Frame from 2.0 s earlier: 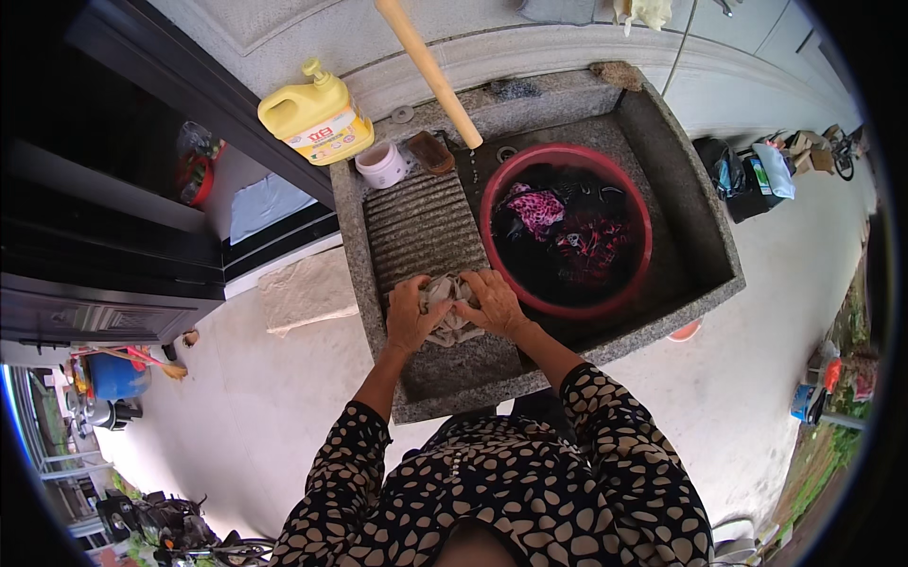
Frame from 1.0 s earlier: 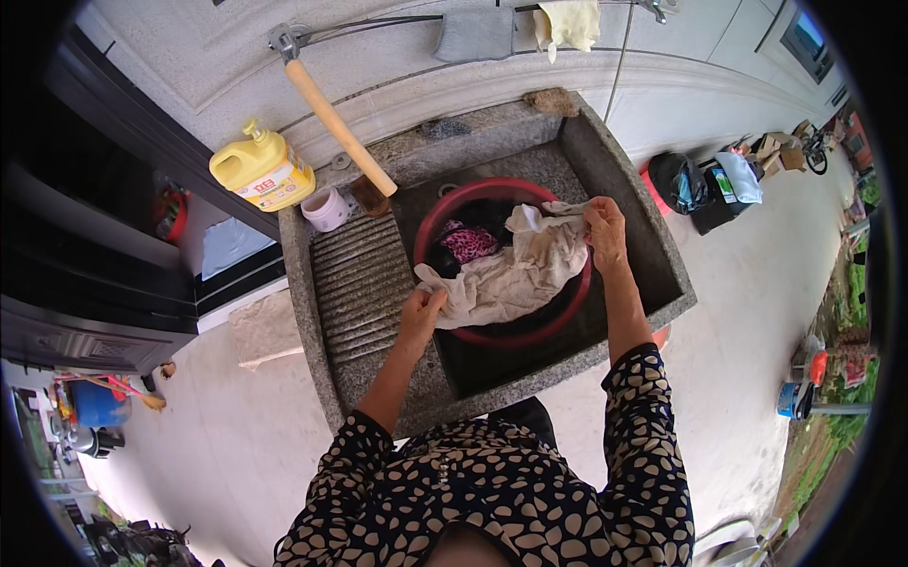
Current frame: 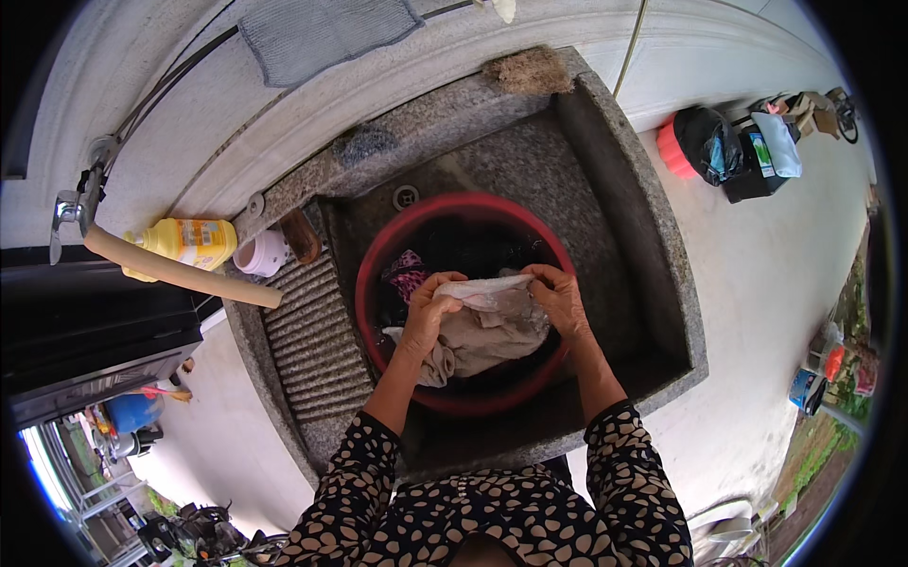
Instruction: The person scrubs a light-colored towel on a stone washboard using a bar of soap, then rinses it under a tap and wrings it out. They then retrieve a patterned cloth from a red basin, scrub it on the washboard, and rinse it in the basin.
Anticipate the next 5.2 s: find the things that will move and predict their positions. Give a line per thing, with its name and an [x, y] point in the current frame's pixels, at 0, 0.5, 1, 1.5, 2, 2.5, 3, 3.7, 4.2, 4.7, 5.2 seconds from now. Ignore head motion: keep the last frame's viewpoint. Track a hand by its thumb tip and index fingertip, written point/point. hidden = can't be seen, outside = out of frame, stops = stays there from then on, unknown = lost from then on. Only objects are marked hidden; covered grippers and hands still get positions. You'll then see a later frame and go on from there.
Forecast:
light beige striped towel: [485, 326] [480, 353] [454, 349] [465, 320] [467, 335] [453, 344] [467, 343] [456, 318] [452, 328] [447, 310] [373, 364]
left hand: [457, 302]/[458, 290] [422, 295]/[444, 303] [430, 310]/[456, 305] [404, 289]/[411, 291] [437, 307]/[435, 299] [387, 302]/[423, 311] [398, 308]/[423, 308] [422, 293]/[411, 286] [409, 305]/[403, 303] [305, 247]/[290, 246] [153, 265]/[138, 218]
right hand: [527, 284]/[517, 272] [417, 326]/[431, 323] [442, 283]/[452, 295] [539, 254]/[544, 255] [509, 291]/[508, 285] [391, 342]/[399, 336] [395, 315]/[410, 323] [506, 279]/[515, 266] [507, 300]/[511, 294] [589, 214]/[585, 208] [678, 275]/[663, 245]

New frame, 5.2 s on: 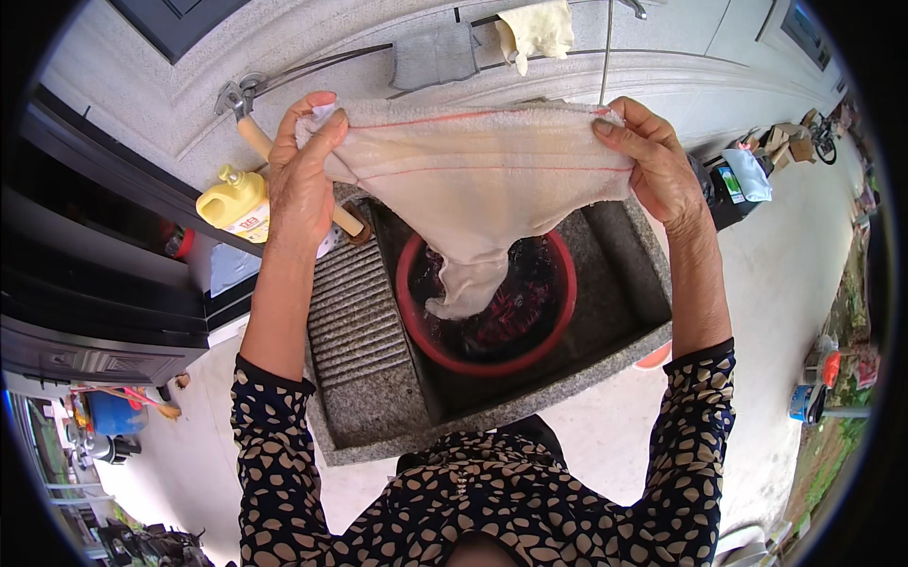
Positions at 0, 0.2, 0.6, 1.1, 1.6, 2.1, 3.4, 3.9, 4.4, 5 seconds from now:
light beige striped towel: [475, 184] [485, 263] [486, 293] [487, 300] [480, 308] [501, 314] [469, 309] [479, 303] [477, 308] [470, 321]
left hand: [347, 121]/[335, 101] [413, 243]/[413, 226] [458, 328]/[451, 324] [447, 286]/[440, 286] [430, 289]/[453, 282] [442, 288]/[460, 284] [441, 277]/[461, 272] [443, 281]/[449, 278] [444, 281]/[441, 284] [447, 274]/[467, 277]
right hand: [602, 129]/[596, 125] [559, 253]/[559, 250] [528, 314]/[533, 306] [525, 265]/[525, 267] [419, 312]/[432, 311] [440, 277]/[453, 284] [454, 254]/[463, 260] [520, 253]/[526, 260] [511, 278]/[518, 264] [453, 258]/[458, 269]

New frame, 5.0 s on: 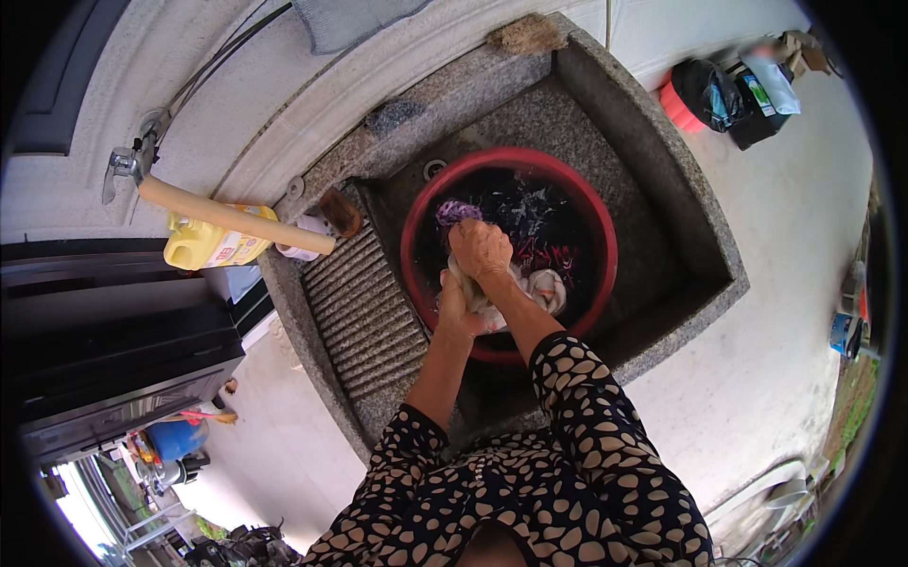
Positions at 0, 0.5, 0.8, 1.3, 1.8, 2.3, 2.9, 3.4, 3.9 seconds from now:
light beige striped towel: [485, 306] [484, 304] [488, 272] [494, 293] [506, 295] [498, 277] [491, 264] [509, 297] [483, 318]
left hand: [449, 257]/[472, 255] [420, 244]/[477, 243] [481, 278]/[469, 241] [440, 275]/[464, 259] [439, 271]/[462, 264] [475, 275]/[445, 255] [419, 256]/[459, 244] [428, 263]/[463, 256] [446, 277]/[471, 275]
right hand: [450, 239]/[460, 249] [446, 255]/[447, 241] [462, 220]/[456, 211] [442, 310]/[447, 289] [419, 324]/[431, 301] [525, 230]/[536, 207] [515, 231]/[522, 213] [422, 275]/[440, 270] [437, 258]/[453, 261]

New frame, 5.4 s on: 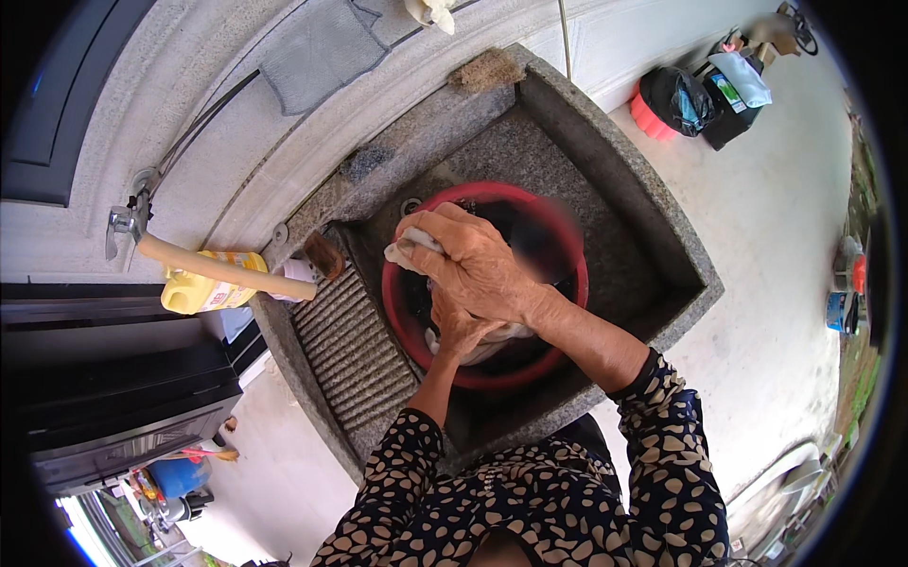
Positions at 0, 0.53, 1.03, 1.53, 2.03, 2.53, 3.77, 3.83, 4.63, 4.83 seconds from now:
light beige striped towel: [490, 337] [480, 295] [442, 320] [486, 332] [450, 293] [459, 371] [479, 307] [480, 309] [484, 345] [483, 340]
left hand: [496, 309]/[467, 279] [438, 310]/[424, 290] [454, 336]/[433, 300] [489, 317]/[472, 285] [430, 311]/[459, 318] [439, 323]/[471, 319] [507, 350]/[448, 298] [505, 351]/[448, 297] [501, 379]/[462, 338] [497, 375]/[465, 326]
right hand: [406, 257]/[404, 236] [514, 234]/[510, 209] [451, 346]/[424, 291] [493, 296]/[475, 269] [469, 305]/[443, 278] [464, 427]/[434, 411] [477, 280]/[462, 272] [475, 286]/[462, 276] [461, 325]/[463, 311] [464, 321]/[463, 306]

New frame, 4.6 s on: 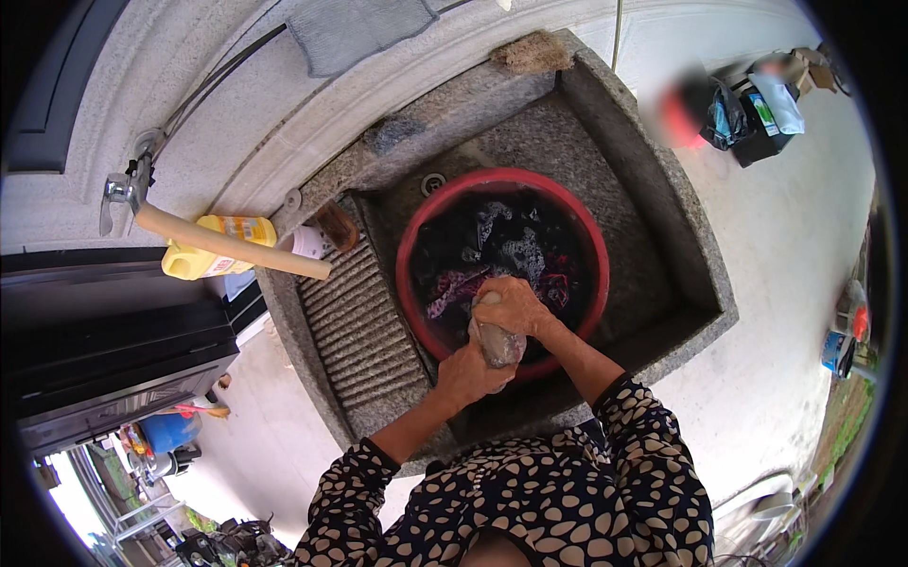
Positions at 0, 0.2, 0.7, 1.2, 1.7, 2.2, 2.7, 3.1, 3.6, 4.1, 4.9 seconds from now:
light beige striped towel: [497, 336] [496, 332] [468, 330] [438, 344] [474, 379] [487, 349] [510, 316] [452, 323] [479, 425] [482, 386] [499, 317]
left hand: [510, 373]/[474, 325] [507, 369]/[479, 314] [457, 345]/[434, 299] [412, 364]/[383, 311] [494, 426]/[498, 432] [527, 402]/[527, 394] [522, 329]/[524, 309] [419, 321]/[417, 294] [502, 486]/[518, 482] [538, 444]/[529, 433] [511, 347]/[510, 339]
right hand: [477, 314]/[479, 298] [480, 310]/[481, 294] [477, 305]/[471, 290] [475, 290]/[472, 296] [430, 339]/[422, 339] [458, 326]/[459, 325] [501, 272]/[485, 280] [491, 283]/[480, 283] [425, 368]/[409, 368] [445, 370]/[446, 363] [485, 279]/[479, 287]

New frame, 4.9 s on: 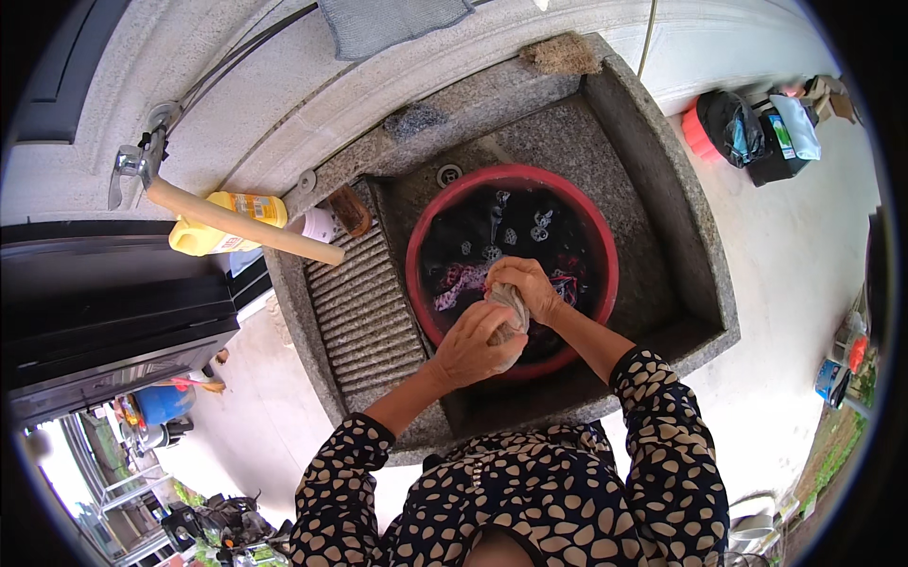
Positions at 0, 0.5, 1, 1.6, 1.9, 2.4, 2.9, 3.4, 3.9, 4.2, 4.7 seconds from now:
light beige striped towel: [506, 315] [433, 384] [444, 430] [582, 409] [711, 297] [695, 274] [707, 272] stops
pink leopard-print cloth: [460, 282] [460, 282] [460, 282] [460, 282] [460, 282] [460, 282] [460, 282] [468, 285] [484, 333] [490, 313] [479, 288]
left hand: [516, 346]/[516, 337] [382, 324]/[412, 329] [455, 429]/[445, 380] [533, 446]/[552, 381] [675, 340]/[679, 288] [677, 305]/[672, 265] [498, 332]/[484, 304] [522, 357]/[507, 350] [491, 298]/[486, 280] [457, 281]/[457, 277] [418, 271]/[430, 274]
right hand: [495, 275]/[488, 282] [436, 390]/[441, 374] [439, 441]/[454, 378] [617, 424]/[642, 391] [739, 299]/[754, 269] [722, 281]/[721, 246] [634, 259]/[624, 246] [491, 306]/[491, 283] [503, 311]/[485, 304] [556, 263]/[552, 247] [538, 239]/[533, 232]

